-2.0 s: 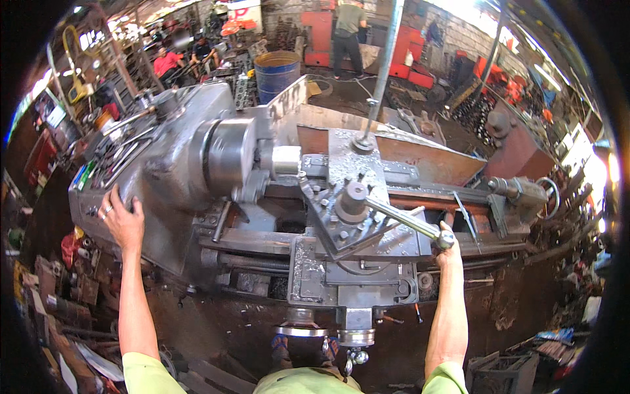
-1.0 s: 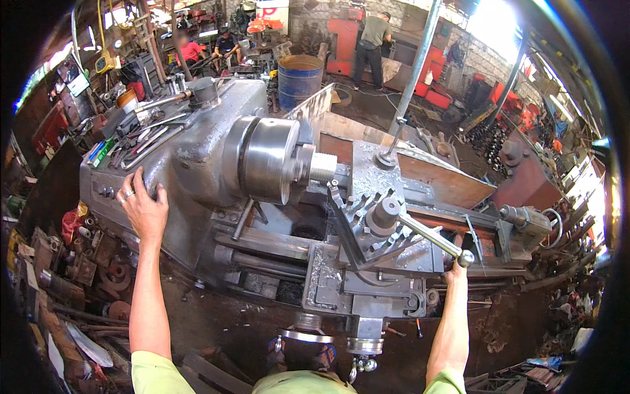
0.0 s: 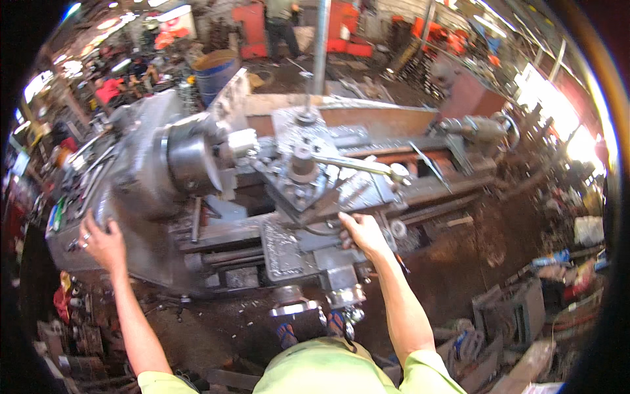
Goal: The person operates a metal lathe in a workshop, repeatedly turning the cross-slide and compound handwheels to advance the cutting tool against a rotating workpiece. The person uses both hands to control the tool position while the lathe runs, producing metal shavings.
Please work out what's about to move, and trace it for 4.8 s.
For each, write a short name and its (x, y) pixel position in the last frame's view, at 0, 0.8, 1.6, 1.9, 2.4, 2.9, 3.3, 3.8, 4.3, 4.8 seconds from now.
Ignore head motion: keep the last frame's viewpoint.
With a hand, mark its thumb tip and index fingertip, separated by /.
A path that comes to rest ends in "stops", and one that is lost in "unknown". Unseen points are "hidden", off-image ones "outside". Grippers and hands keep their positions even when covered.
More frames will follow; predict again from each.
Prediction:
cross-slide ball-crank handwheel: (351, 314) (351, 314) (353, 316) (356, 315) (355, 315) (352, 318) (351, 316) (340, 320) stops
left hand: (105, 220)/(87, 210) (109, 228)/(92, 213) (111, 228)/(95, 212) (110, 229)/(95, 213) (110, 230)/(94, 214) (109, 230)/(95, 216) (110, 228)/(96, 218) (327, 314)/(323, 301) (331, 308)/(333, 303) (333, 307)/(335, 302)
right hand: (341, 215)/(343, 229) (380, 308)/(378, 313) (367, 318)/(371, 317) (346, 324)/(355, 326) (353, 319)/(346, 325) (370, 318)/(369, 322) (365, 315)/(375, 302) (344, 313)/(364, 291) stops

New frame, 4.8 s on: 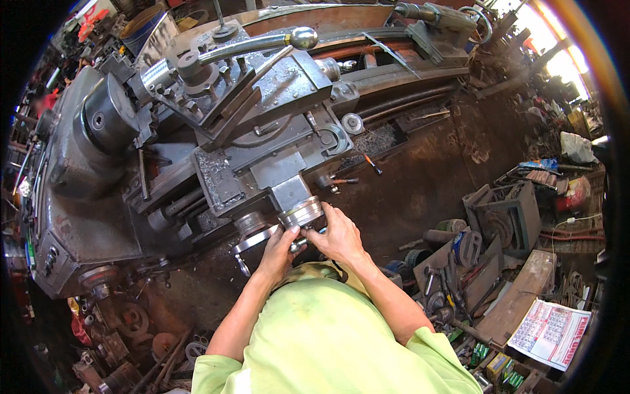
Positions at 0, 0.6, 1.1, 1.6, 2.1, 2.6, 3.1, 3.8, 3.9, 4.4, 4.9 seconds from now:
orange control lever with black tip: (373, 164) (373, 164) (373, 164) (372, 164) (370, 152) (377, 135) (390, 149) hidden hidden hidden hidden
left hand: (295, 228)/(299, 220) (297, 225)/(299, 221) (298, 226)/(299, 220) (277, 265)/(278, 262) (271, 333)/(272, 334) (248, 298)/(240, 298) (181, 274)/(173, 266) (60, 223)/(45, 223) (61, 225)/(45, 224) (60, 231)/(47, 228) (61, 231)/(48, 228)
right hand: (306, 232)/(326, 204) (306, 231)/(323, 203) (307, 232)/(324, 203) (366, 179)/(377, 175) (365, 156)/(372, 160) (370, 137)/(374, 135) (378, 156)/(390, 148) (321, 229)/(334, 203) (317, 230)/(333, 201) stops

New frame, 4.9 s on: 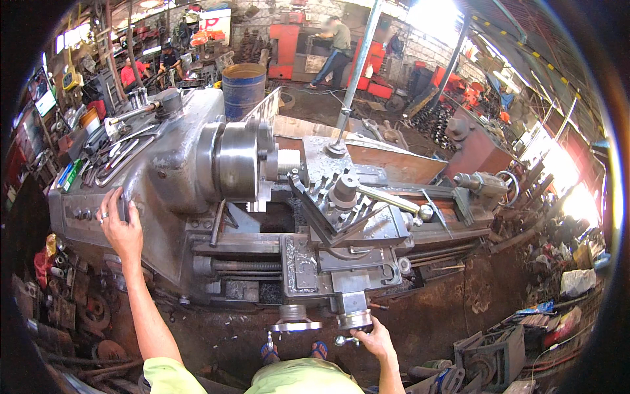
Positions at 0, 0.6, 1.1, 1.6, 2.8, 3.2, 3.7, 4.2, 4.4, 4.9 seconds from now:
right hand: (353, 332)/(368, 318) (353, 332)/(368, 317) (353, 332)/(369, 317) (360, 336)/(372, 331) (360, 336)/(374, 328) (348, 343)/(356, 344) (341, 344)/(347, 347) (346, 340)/(349, 341) (343, 340)/(346, 342) (342, 341)/(342, 342)

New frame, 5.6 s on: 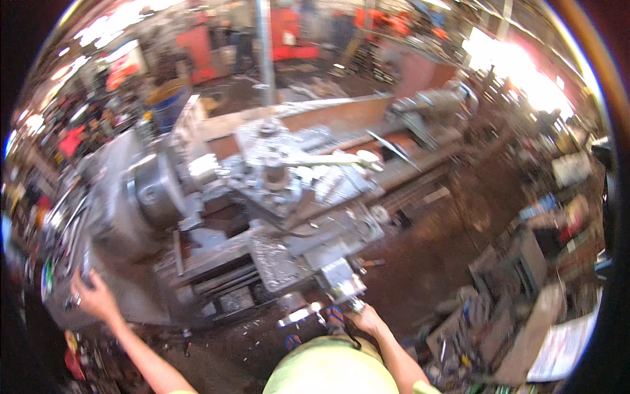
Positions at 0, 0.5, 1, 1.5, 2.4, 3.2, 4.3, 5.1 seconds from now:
right hand: (345, 314)/(349, 309) (361, 304)/(357, 304) (388, 233)/(396, 224) (387, 232)/(388, 231) (396, 234)/(402, 228) (394, 262)/(399, 249) (395, 201)/(401, 185) (380, 169)/(376, 166)

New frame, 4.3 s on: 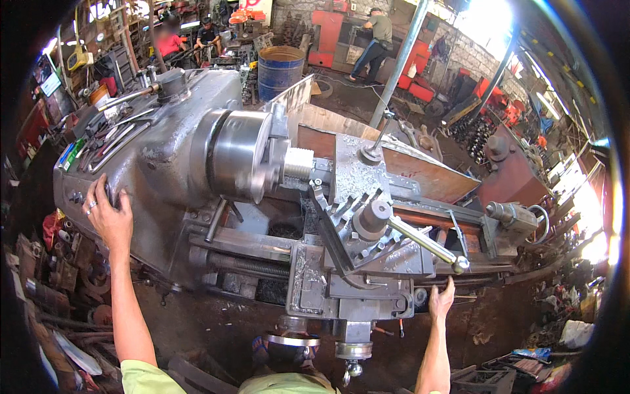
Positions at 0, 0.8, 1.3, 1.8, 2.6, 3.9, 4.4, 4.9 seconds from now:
right hand: (436, 288)/(450, 277) (444, 253)/(442, 248) (443, 236)/(433, 244) (446, 240)/(435, 245) (450, 261)/(446, 257) (440, 242)/(436, 240) (440, 241)/(438, 239) (366, 368)/(371, 361)

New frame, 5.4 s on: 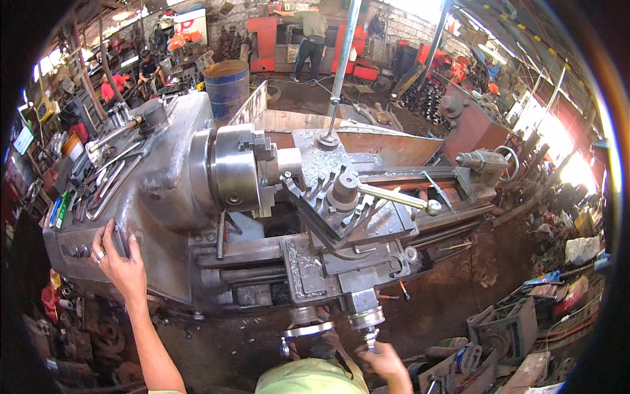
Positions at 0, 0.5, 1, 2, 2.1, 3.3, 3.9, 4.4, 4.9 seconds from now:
left hand: (127, 237)/(109, 220) (126, 238)/(109, 221) (318, 327)/(314, 317) (353, 329)/(354, 323) (353, 329)/(354, 322) (365, 323)/(357, 318) (370, 322)/(356, 317) (369, 322)/(351, 318) (368, 321)/(349, 319)
right hand: (361, 355)/(360, 354) (364, 353)/(361, 351) (363, 344)/(370, 335) (374, 346)/(365, 342) (375, 346)/(365, 342) (381, 339)/(361, 330) stops

